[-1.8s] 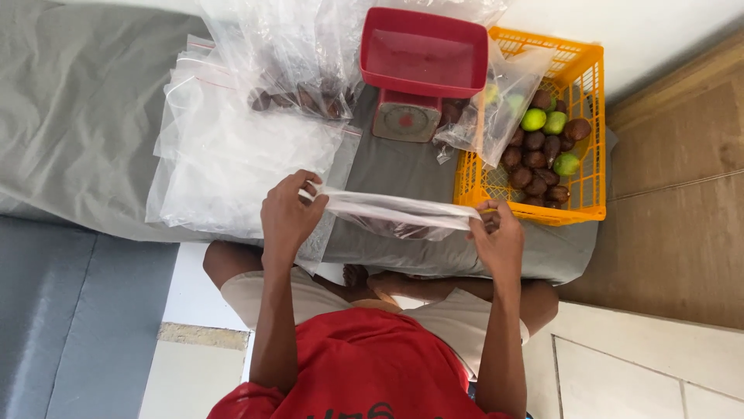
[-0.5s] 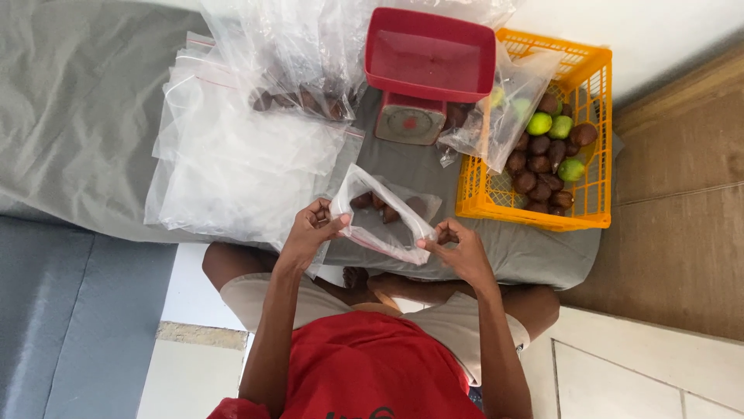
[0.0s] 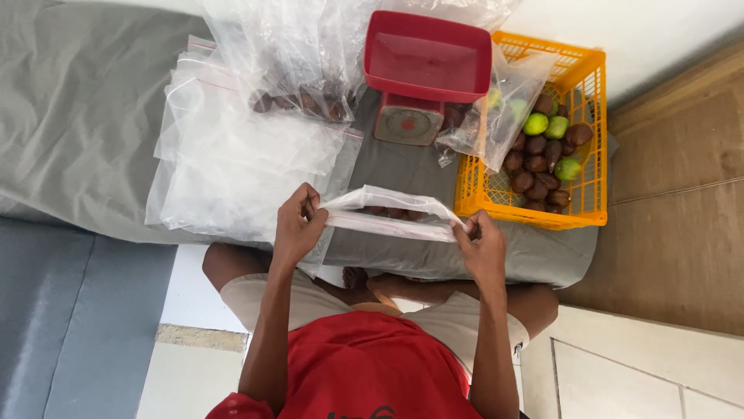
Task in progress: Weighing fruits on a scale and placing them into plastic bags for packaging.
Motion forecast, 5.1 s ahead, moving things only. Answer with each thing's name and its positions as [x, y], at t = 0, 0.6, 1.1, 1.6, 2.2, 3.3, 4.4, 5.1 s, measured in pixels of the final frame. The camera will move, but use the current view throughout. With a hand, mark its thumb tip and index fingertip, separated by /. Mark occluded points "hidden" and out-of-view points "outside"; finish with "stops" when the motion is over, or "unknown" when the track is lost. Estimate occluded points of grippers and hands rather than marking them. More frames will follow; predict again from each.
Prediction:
clear zip bag with brown fruits: [392, 215] [398, 210] [387, 201] [384, 213] [385, 215] [404, 217] [393, 206] [388, 208]
left hand: [322, 214]/[317, 211] [317, 186]/[321, 177] [320, 217]/[320, 205] [334, 232]/[314, 231] [335, 230]/[336, 223] [308, 207]/[303, 205] [335, 228]/[323, 221] [337, 214]/[337, 213]
right hand: [456, 222]/[468, 233] [486, 213]/[497, 213] [457, 228]/[464, 219] [438, 262]/[445, 255] [433, 258]/[443, 247] [497, 235]/[501, 221] [455, 244]/[458, 236] [437, 262]/[442, 243]

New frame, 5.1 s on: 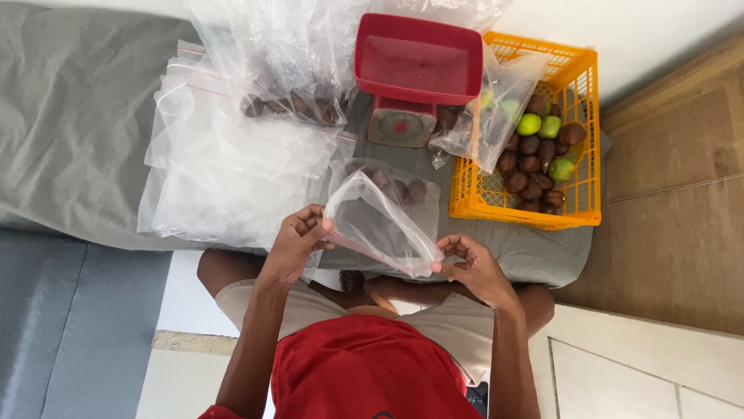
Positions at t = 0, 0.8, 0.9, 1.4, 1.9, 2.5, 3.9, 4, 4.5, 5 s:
clear zip bag with brown fruits: [384, 213] [393, 212] [394, 208] [400, 219] [402, 193] [401, 202] [393, 203] [393, 202] [413, 203] [403, 219]
left hand: [332, 220]/[332, 219] [320, 228]/[315, 228] [312, 226]/[309, 225] [298, 187]/[295, 175] [299, 174]/[303, 165] [331, 228]/[327, 215] [327, 220]/[321, 217] [322, 223]/[318, 221] [302, 193]/[315, 169] [303, 165]/[324, 177]
right hand: [433, 267]/[438, 247] [464, 239]/[475, 246] [474, 238]/[484, 245] [501, 223]/[519, 208] [496, 202]/[506, 197] [472, 233]/[487, 237] [462, 235]/[476, 235] [468, 234]/[481, 235] [525, 222]/[538, 210] [529, 222]/[533, 211]

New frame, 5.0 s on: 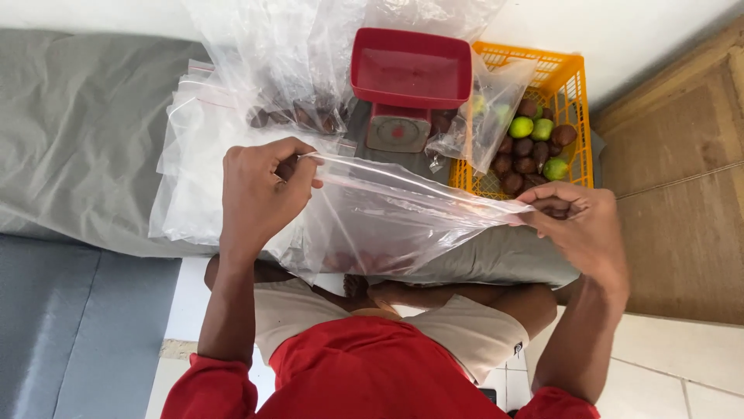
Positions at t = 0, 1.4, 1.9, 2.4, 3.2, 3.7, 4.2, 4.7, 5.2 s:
clear zip bag with brown fruits: [395, 212] [413, 206] [409, 197] [406, 193] [412, 208] [408, 208] [409, 213] stops
left hand: [299, 160]/[318, 172] [326, 199]/[330, 174] [323, 179]/[336, 166] [337, 170]/[340, 162] [357, 184]/[361, 182] [354, 181]/[355, 178] [357, 185]/[361, 184] stops
right hand: [518, 214]/[521, 203] [541, 232]/[509, 207] [547, 188]/[523, 166] [438, 179]/[456, 131] [375, 183]/[372, 179] [371, 184]/[370, 179] [368, 188]/[376, 186] [370, 190]/[377, 191] [370, 188]/[374, 185]

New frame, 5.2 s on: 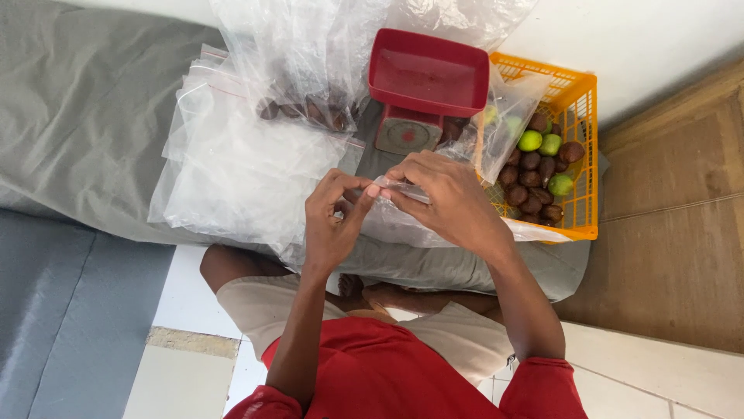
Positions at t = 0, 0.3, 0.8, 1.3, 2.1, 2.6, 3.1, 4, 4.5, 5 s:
left hand: [372, 185]/[374, 183] [375, 189]/[373, 189] [377, 189]/[377, 189] [374, 186]/[375, 181] [373, 185]/[374, 184] [376, 188]/[378, 187] [372, 184]/[373, 185] [379, 193]/[378, 201] [374, 195]/[372, 206] [378, 200]/[374, 196]
right hand: [387, 189]/[391, 186] [384, 189]/[391, 189] [387, 188]/[395, 193] [384, 189]/[390, 189] [386, 187]/[388, 188] [392, 190]/[394, 188] [398, 191]/[400, 191] [382, 198]/[386, 198] [386, 200]/[390, 202] [396, 196]/[397, 196]

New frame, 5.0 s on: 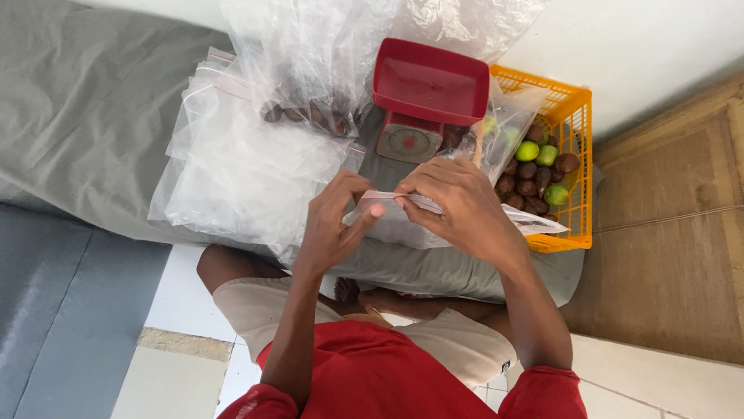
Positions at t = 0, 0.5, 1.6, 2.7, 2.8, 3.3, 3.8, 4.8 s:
clear zip bag with brown fruits: [422, 221] [419, 222] [423, 216] [423, 210] [423, 208] [427, 207] stops
left hand: [382, 201]/[378, 198] [377, 195]/[379, 199] [361, 189]/[367, 191] [353, 186]/[360, 186] [351, 185]/[356, 188] [352, 184]/[358, 189] [348, 181]/[356, 186] [377, 182]/[377, 194]
right hand: [400, 198]/[400, 198] [408, 199]/[405, 200] [443, 199]/[443, 200] [505, 196]/[504, 189] [511, 196]/[514, 189] [541, 194]/[545, 193] [548, 200]/[552, 195] [488, 195]/[497, 157]

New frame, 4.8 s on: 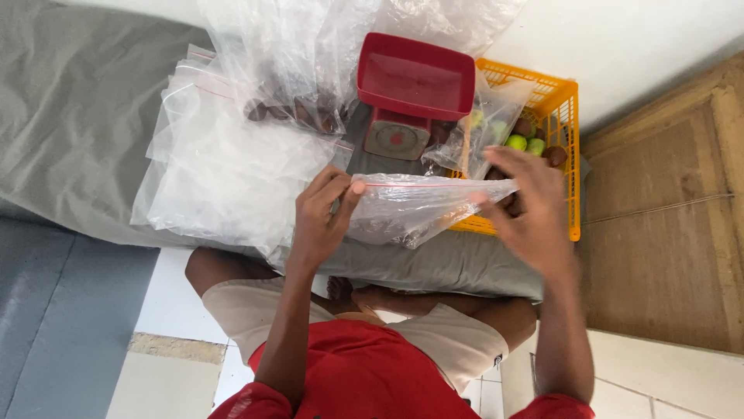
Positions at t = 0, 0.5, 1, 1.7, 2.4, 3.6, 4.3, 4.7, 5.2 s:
clear zip bag with brown fruits: [418, 206] [414, 214] [411, 224] [412, 225] [412, 225] [414, 231] [415, 233] [413, 230] [419, 226]
left hand: [361, 182]/[363, 195] [370, 197]/[373, 205] [372, 202]/[369, 223] [366, 198]/[358, 225] [373, 200]/[358, 226] [383, 213]/[363, 226] [377, 209]/[360, 229] [359, 203]/[346, 224] [364, 196]/[347, 224]
right hand: [473, 193]/[482, 154] [377, 197]/[379, 192] [381, 204]/[381, 217] [380, 203]/[379, 209] [396, 203]/[389, 207] [380, 219]/[389, 219] [396, 218]/[406, 222] [411, 218]/[425, 220] [439, 226]/[445, 221]

